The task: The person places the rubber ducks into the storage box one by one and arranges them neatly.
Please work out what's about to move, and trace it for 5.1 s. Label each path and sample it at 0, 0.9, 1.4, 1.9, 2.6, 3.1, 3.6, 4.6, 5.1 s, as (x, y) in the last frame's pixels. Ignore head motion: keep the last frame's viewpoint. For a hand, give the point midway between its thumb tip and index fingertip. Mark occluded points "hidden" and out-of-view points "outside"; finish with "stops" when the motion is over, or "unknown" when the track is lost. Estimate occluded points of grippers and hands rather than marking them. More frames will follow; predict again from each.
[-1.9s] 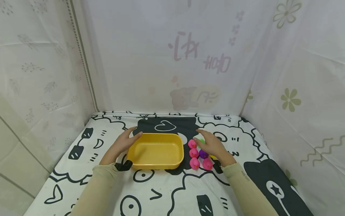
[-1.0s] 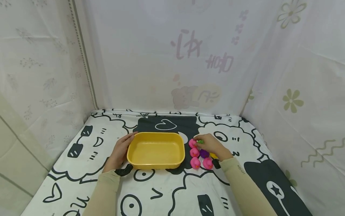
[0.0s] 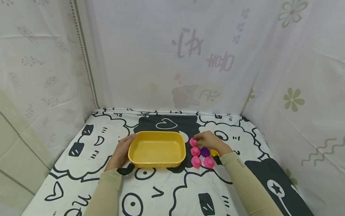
pink rubber duck: (194, 142) (193, 141) (192, 135) (181, 131) (157, 136) (148, 143) (146, 145) stops
right hand: (190, 142) (188, 141) (188, 134) (177, 130) (151, 134) (142, 141) (140, 142) stops

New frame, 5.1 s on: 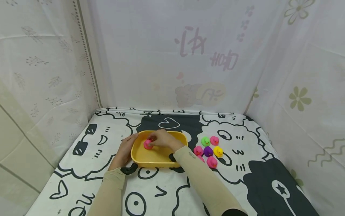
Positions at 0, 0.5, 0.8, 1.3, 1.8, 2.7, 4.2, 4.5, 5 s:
right hand: (143, 144) (144, 142) (148, 141) (162, 134) (195, 132) (202, 141) (201, 140) (201, 140) (199, 138)

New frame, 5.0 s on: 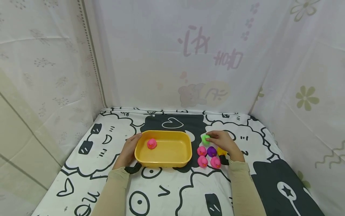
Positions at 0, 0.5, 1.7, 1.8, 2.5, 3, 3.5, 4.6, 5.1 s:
green rubber duck: (205, 139) (202, 136) (179, 133) (176, 134) (164, 140) (162, 144) stops
right hand: (202, 138) (198, 135) (174, 132) (171, 133) (158, 138) (155, 142) (155, 145) (156, 143) (158, 141)

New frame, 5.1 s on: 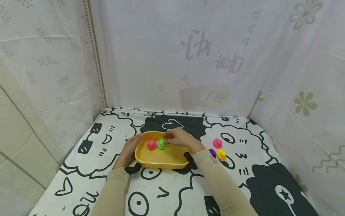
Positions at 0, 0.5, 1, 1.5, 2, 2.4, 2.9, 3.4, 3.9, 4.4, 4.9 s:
right hand: (159, 142) (162, 141) (168, 140) (176, 138) (187, 137) (197, 136) (209, 136) (216, 139) stops

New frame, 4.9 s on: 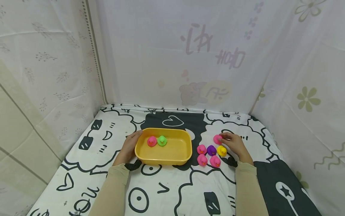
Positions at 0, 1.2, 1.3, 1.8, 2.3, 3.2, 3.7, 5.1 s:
pink rubber duck: (218, 139) (214, 136) (213, 135) (199, 134) (188, 134) (173, 140) stops
right hand: (216, 138) (212, 133) (211, 133) (197, 133) (184, 133) (168, 139) stops

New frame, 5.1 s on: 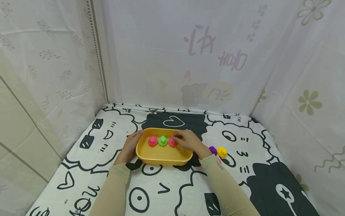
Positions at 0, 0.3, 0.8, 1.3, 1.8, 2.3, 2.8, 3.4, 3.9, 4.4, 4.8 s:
right hand: (169, 139) (169, 139) (172, 138) (184, 137) (209, 134) (216, 139) (217, 145) (219, 149) (220, 151) (219, 151) (218, 148)

